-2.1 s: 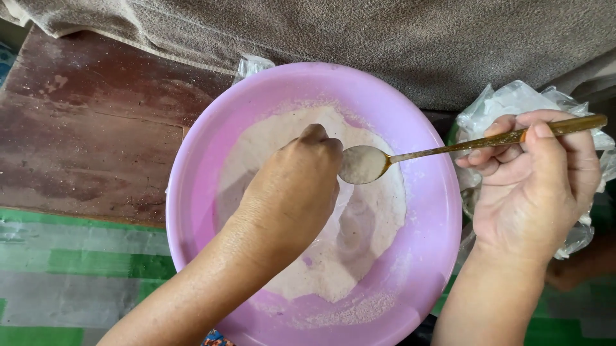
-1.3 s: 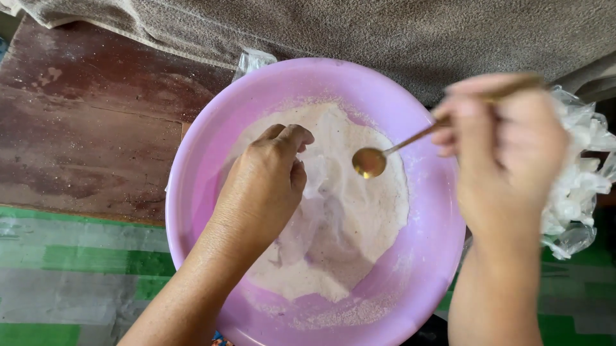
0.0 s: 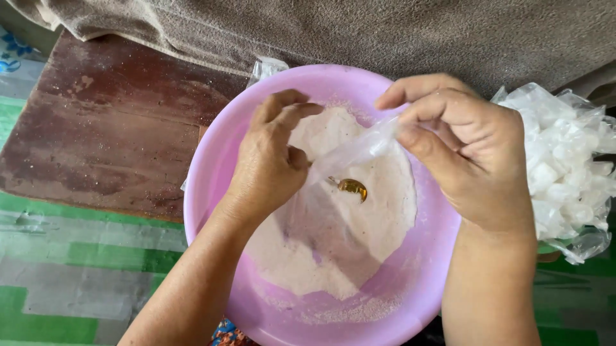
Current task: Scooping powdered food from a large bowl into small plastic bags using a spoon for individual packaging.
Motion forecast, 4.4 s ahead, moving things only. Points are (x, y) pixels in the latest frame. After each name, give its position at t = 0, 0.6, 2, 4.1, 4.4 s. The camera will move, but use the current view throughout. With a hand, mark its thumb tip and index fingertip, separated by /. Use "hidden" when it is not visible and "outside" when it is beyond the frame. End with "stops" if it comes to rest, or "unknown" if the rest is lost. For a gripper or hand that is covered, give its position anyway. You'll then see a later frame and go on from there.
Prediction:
long gold spoon: (329, 180) (329, 180) (329, 180) (329, 180) (284, 150)
small clear plastic bag: (346, 157) (379, 87) (316, 111) (393, 155) hidden
left hand: (288, 157)/(323, 108) (338, 144)/(330, 161) (312, 130)/(312, 120) (297, 116)/(296, 102) (380, 185)/(376, 175)
right hand: (395, 117)/(396, 121) (364, 114)/(351, 86) (349, 117)/(356, 91) (390, 152)/(382, 146) (291, 157)/(289, 149)

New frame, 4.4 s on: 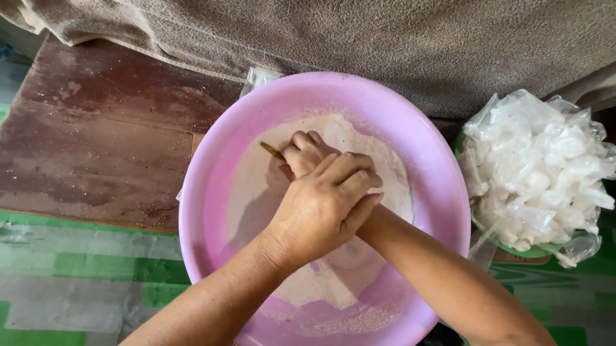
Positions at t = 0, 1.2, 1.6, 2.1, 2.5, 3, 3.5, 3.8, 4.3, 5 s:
long gold spoon: (281, 157) (362, 142) (363, 140) (363, 143) (366, 148) (345, 181) (352, 165) (364, 157) (379, 139) (511, 99)
small clear plastic bag: hidden hidden hidden (173, 119) (161, 106) (325, 144) (283, 86) (265, 63) (315, 132) (321, 139)
flat stack of clear plastic bags: (260, 78) (234, 83) (174, 116) (181, 152) stops
left hand: (378, 191)/(374, 182) (211, 130)/(213, 120) (183, 153)/(187, 146) (185, 96)/(169, 117) (152, 95)/(160, 92) (324, 144)/(335, 147) (257, 91)/(253, 85) (258, 32)/(257, 36) (328, 112)/(332, 106) (339, 110)/(338, 119)
right hand: (287, 162)/(284, 153) (377, 122)/(370, 117) (375, 121)/(370, 117) (380, 123)/(376, 127) (385, 119)/(378, 128) (344, 148)/(342, 155) (360, 126)/(351, 135) (380, 114)/(371, 119) (406, 99)/(393, 111) outside/(598, 80)

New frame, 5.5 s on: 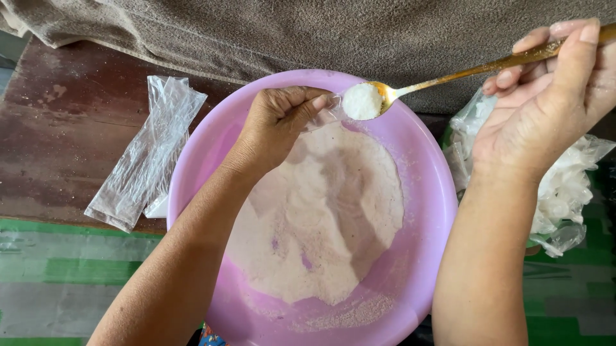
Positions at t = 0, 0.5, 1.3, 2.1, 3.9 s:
long gold spoon: (476, 70) (465, 47) (389, 137) (390, 130) hidden
small clear plastic bag: (313, 130) (314, 127) (310, 132) (307, 137) (300, 122)
left hand: (324, 100)/(338, 98) (322, 94)/(327, 121) (325, 96)/(338, 108) (322, 95)/(332, 108) (304, 81)/(324, 79)
right hand: (591, 28)/(560, 38) outside/(538, 13) (387, 95)/(375, 87) (391, 108)/(387, 99) unknown

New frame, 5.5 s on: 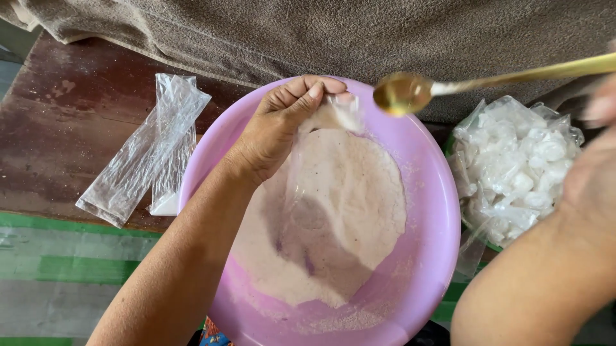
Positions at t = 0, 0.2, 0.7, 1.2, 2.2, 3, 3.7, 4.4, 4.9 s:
long gold spoon: (501, 80) (398, 143) (403, 147) (399, 147) (425, 138) (479, 138) (385, 166) (447, 124) (410, 137)
small clear plastic bag: (310, 144) (301, 178) (317, 201) (323, 197) (330, 193) (320, 201) (323, 194) (317, 194) (321, 196)
left hand: (320, 88)/(342, 90) (322, 98)/(337, 106) (322, 181)/(315, 178) (337, 171)/(333, 170) (351, 167)/(371, 152) (330, 157)/(348, 139) (332, 151)/(347, 132) (320, 149)/(345, 133) (327, 145)/(352, 128)
right hand: (612, 85)/(579, 65) (429, 86)/(424, 94) (429, 104)/(419, 108) (419, 107)/(411, 113) (463, 100)/(452, 106) (562, 104)/(537, 103) (427, 109)/(415, 114) (494, 84)/(480, 90) (360, 181)/(360, 160)

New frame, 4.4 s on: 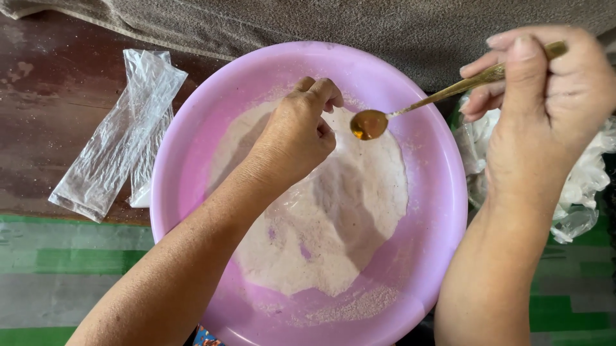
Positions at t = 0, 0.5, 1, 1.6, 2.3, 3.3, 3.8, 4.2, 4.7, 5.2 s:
long gold spoon: (454, 89) (410, 109) (394, 151) stops
small clear plastic bag: (308, 178) (312, 181) (357, 163) (458, 123) (451, 77) (314, 129) (356, 91) (351, 95) (358, 112) outside
left hand: (310, 128)/(337, 108) (316, 123)/(343, 102) (320, 124)/(312, 129) (326, 114)/(321, 93) (380, 164)/(387, 166) (312, 70)/(308, 72) (341, 112)/(346, 97) (339, 110)/(344, 89) (362, 111)/(361, 120) (341, 105)/(343, 88)
right hand: (513, 37)/(495, 47) (355, 162)/(353, 138) unknown

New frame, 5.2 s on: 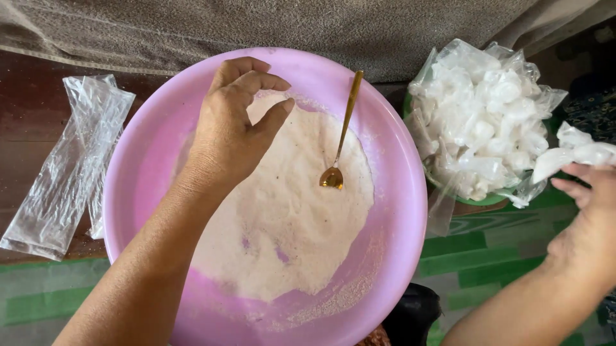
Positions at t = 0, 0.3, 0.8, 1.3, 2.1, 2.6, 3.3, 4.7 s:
long gold spoon: (345, 130) (345, 130) (340, 130) (320, 155) (326, 145) (473, 112) (469, 103) (465, 114)
small clear plastic bag: (67, 170) (67, 170) (67, 170) (91, 144) (87, 130) (320, 132) (318, 141) (292, 121)
left hand: (287, 105)/(288, 88) (285, 109)/(281, 91) (177, 36)/(162, 10) (107, 113)/(83, 101) (89, 80)/(67, 69) (341, 140)/(320, 106) (325, 151)/(313, 111) (287, 97)/(306, 110)
right hand: (588, 166)/(593, 161) (519, 152)/(530, 141) (353, 77)/(353, 73) (326, 131)/(326, 136) (344, 110)/(336, 124) (528, 68)/(518, 70) (583, 45)/(558, 48) (554, 86)/(530, 91)

